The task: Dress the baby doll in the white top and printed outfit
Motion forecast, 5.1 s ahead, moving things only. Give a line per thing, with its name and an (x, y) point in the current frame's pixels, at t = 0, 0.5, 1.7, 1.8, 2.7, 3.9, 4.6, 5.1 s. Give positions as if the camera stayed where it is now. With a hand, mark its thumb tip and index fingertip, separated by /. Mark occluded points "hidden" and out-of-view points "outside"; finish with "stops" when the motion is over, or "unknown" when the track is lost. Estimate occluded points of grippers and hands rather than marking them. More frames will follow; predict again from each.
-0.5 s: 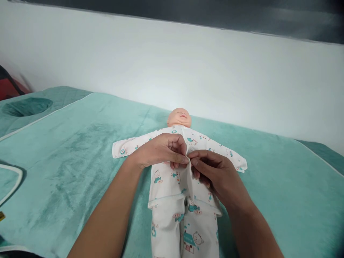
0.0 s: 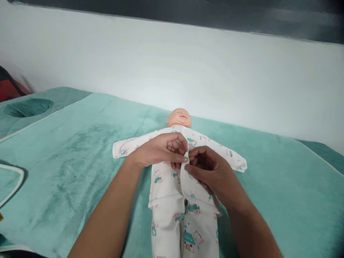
white printed baby pants: (184, 231) (184, 231) (184, 231) (184, 231) (184, 231) (184, 231) (181, 232) (176, 234)
left hand: (188, 161)/(186, 153) (188, 160)/(189, 154) (182, 160)/(189, 154) (182, 159)/(190, 155) (181, 141)/(185, 143) (158, 213)/(163, 213) outside outside
right hand: (186, 165)/(190, 159) (188, 157)/(189, 160) (185, 157)/(188, 162) (187, 155)/(189, 162) (196, 159)/(182, 155) (217, 212)/(212, 209) outside outside

